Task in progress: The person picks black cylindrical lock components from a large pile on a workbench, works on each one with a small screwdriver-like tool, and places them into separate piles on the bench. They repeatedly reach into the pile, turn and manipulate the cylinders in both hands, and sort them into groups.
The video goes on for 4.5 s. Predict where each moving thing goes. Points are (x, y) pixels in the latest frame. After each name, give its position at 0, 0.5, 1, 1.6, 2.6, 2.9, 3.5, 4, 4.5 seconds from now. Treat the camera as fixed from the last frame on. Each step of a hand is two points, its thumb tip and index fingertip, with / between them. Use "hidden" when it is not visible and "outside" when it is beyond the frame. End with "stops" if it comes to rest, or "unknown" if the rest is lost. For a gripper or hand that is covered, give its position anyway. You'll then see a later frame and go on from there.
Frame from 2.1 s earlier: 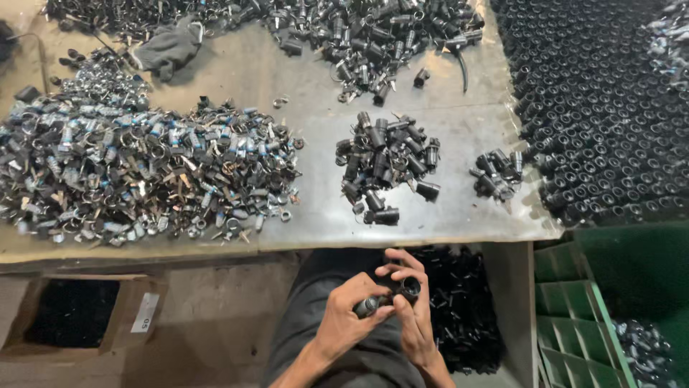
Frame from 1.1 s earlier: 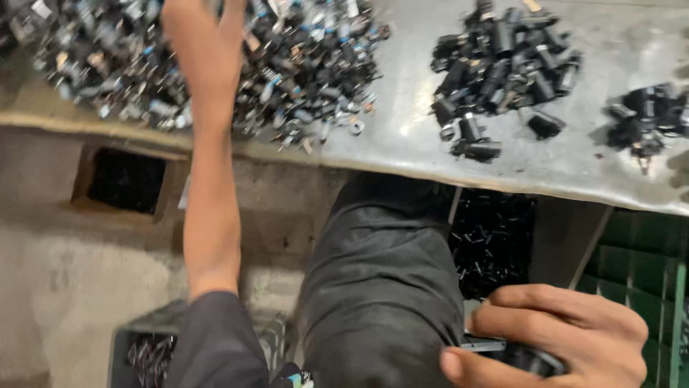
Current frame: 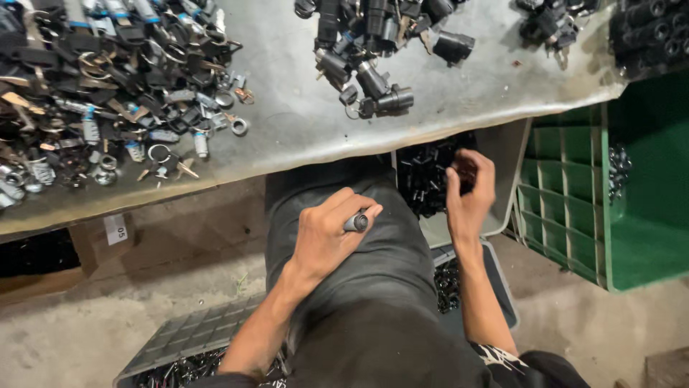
small grey-handled screwdriver: (356, 223) (361, 238) (338, 224) (260, 221) (348, 120) (338, 119) (284, 207) (347, 229) (356, 231)
black lock cylinder: (452, 45) (458, 50) (412, 176) (376, 205) (371, 211) (383, 208) (406, 178) (406, 171) (409, 177)
black-headed keys on a ring: (361, 107) (361, 107) (361, 107) (361, 107) (361, 107) (363, 108) (316, 154) hidden hidden
left hand: (377, 210)/(371, 208) (379, 225)/(374, 221) (362, 206)/(355, 203) (291, 197)/(301, 202) (338, 122)/(352, 96) (338, 125)/(341, 101) (325, 164)/(291, 141) (372, 210)/(365, 198) (375, 218)/(367, 204)
right hand: (449, 166)/(463, 151) (446, 50)/(459, 31) (384, 179)/(411, 155) (362, 210)/(364, 190) (365, 225)/(367, 198) (377, 225)/(366, 190) (426, 193)/(399, 160) (436, 173)/(413, 159) (424, 190)/(404, 169)

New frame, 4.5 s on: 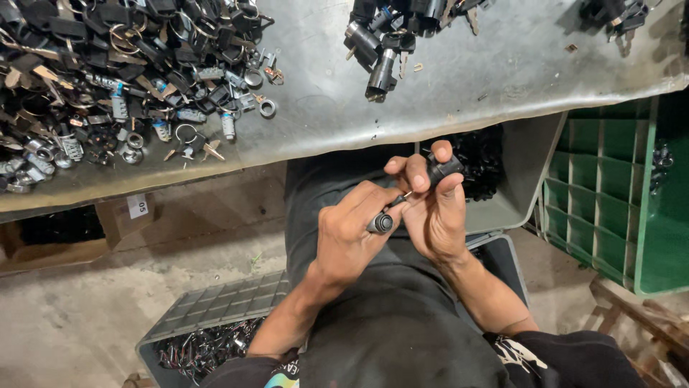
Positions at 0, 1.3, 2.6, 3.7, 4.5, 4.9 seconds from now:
small grey-handled screwdriver: (382, 222) (314, 243) (320, 256) (331, 210) (373, 218) (352, 227)
black lock cylinder: (444, 169) (397, 245) hidden (378, 192) (400, 214) (377, 207)
left hand: (403, 210)/(395, 195) (341, 241)/(360, 247) (369, 239)/(372, 270) (368, 197)/(360, 173) (400, 230)/(389, 198) (387, 214)/(369, 192)
right hand: (458, 184)/(436, 160) (383, 246)/(389, 225) (404, 279)/(392, 268) (393, 217)/(380, 182) (472, 170)/(461, 176) (398, 198)/(387, 173)

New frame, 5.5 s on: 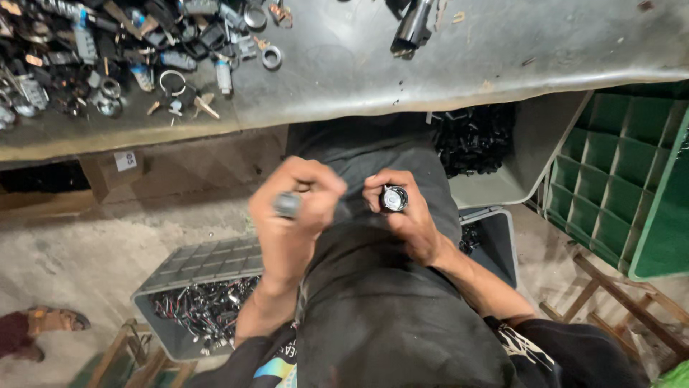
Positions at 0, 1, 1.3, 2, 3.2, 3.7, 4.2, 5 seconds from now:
small grey-handled screwdriver: (287, 205) (325, 223) (303, 221) (393, 186) (362, 236) (346, 230) (376, 238) (374, 227)
black lock cylinder: (393, 198) (401, 230) (397, 228) hidden hidden hidden hidden hidden
left hand: (340, 194)/(330, 186) (325, 242)/(363, 230) (296, 236)/(344, 230) (418, 191)/(400, 213) (372, 240)/(403, 242) (344, 226)/(379, 247) (402, 225)/(404, 247) (371, 233)/(391, 260)
right hand: (391, 218)/(374, 181) (389, 233)/(393, 206) (383, 235)/(382, 223) (401, 243)/(389, 221) (402, 262)/(386, 247) (431, 256)/(421, 243) (437, 261)/(427, 244) (420, 262)/(415, 240)

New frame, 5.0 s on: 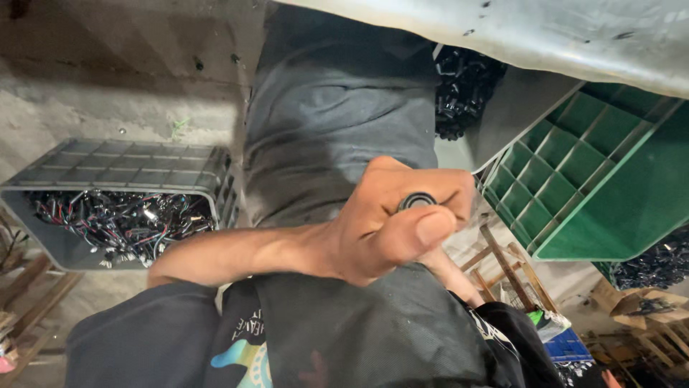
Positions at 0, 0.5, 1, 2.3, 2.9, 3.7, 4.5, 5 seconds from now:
small grey-handled screwdriver: (417, 205) (344, 141) (381, 126) (417, 175) (386, 139) hidden outside (373, 64)
black lock cylinder: hidden (459, 173) (505, 150) hidden hidden hidden hidden hidden
silver lock core: hidden hidden hidden (507, 177) (486, 139) hidden hidden hidden
left hand: (433, 222)/(414, 243) (406, 153)/(384, 149) (435, 113)/(432, 106) (431, 196)/(460, 153) (425, 137)/(425, 127) unknown
right hand: (391, 224)/(389, 200) (481, 188)/(447, 152) (528, 166)/(504, 101) (499, 180)/(517, 153) (485, 151)/(502, 98) (462, 91)/(441, 64) (452, 74)/(430, 55) (475, 65)/(469, 43)

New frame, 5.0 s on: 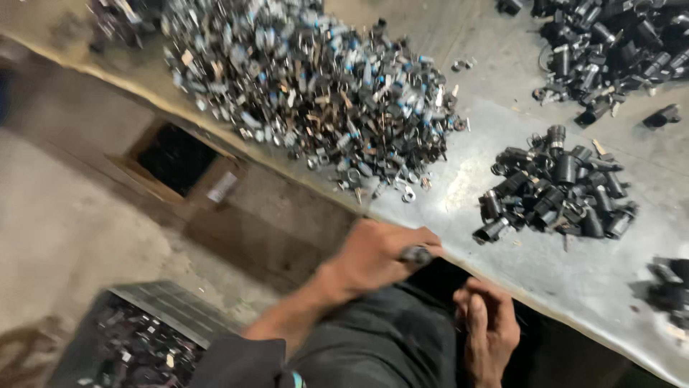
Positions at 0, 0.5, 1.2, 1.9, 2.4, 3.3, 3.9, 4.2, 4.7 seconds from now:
small grey-handled screwdriver: (416, 254) (444, 324) (441, 309) (410, 241) (464, 230) (378, 259) (462, 290) (513, 211) hidden
bunch of black lock cylinders with keys: hidden hidden hidden hidden hidden (479, 229) (462, 314) (469, 326) (473, 347)
left hand: (428, 258)/(440, 244) (431, 326)/(443, 319) (444, 316)/(443, 307) (423, 240)/(430, 229) (482, 242)/(476, 219) (403, 260)/(405, 238) (478, 303)/(494, 276) (524, 224)/(508, 209) (524, 167)/(566, 163)
right hand: (477, 294)/(474, 283) outside (521, 342)/(470, 310) (422, 299)/(431, 307) (391, 309)/(391, 289) (468, 235)/(485, 217) (479, 302)/(463, 287) (489, 333)/(468, 304) (452, 335)/(456, 329)

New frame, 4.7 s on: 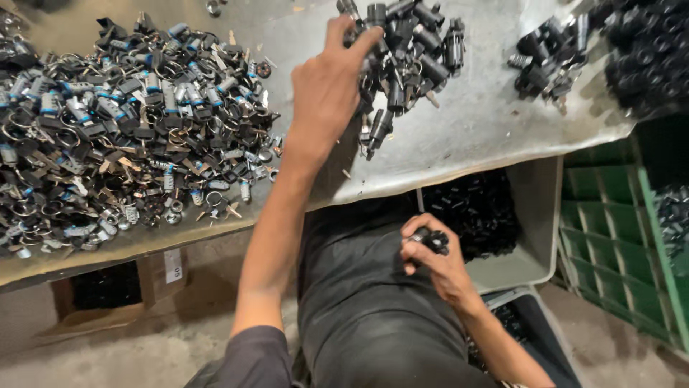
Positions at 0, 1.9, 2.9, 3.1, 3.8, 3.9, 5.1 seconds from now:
small grey-handled screwdriver: hidden (311, 92) hidden hidden (223, 141) (206, 203) (376, 264)
bunch of black lock cylinders with keys: (430, 240) hidden (501, 184) (512, 204) (449, 18) (436, 22) (491, 235)
bunch of lock cores and keys: hidden (342, 108) (332, 77) (322, 50) (270, 106) (241, 172) (409, 259)
left hand: (349, 62)/(375, 31) (325, 102)/(314, 81) (325, 54)/(345, 49) (311, 35)/(328, 15) (264, 108)/(251, 80) (261, 163)/(244, 129) (424, 280)/(417, 254)

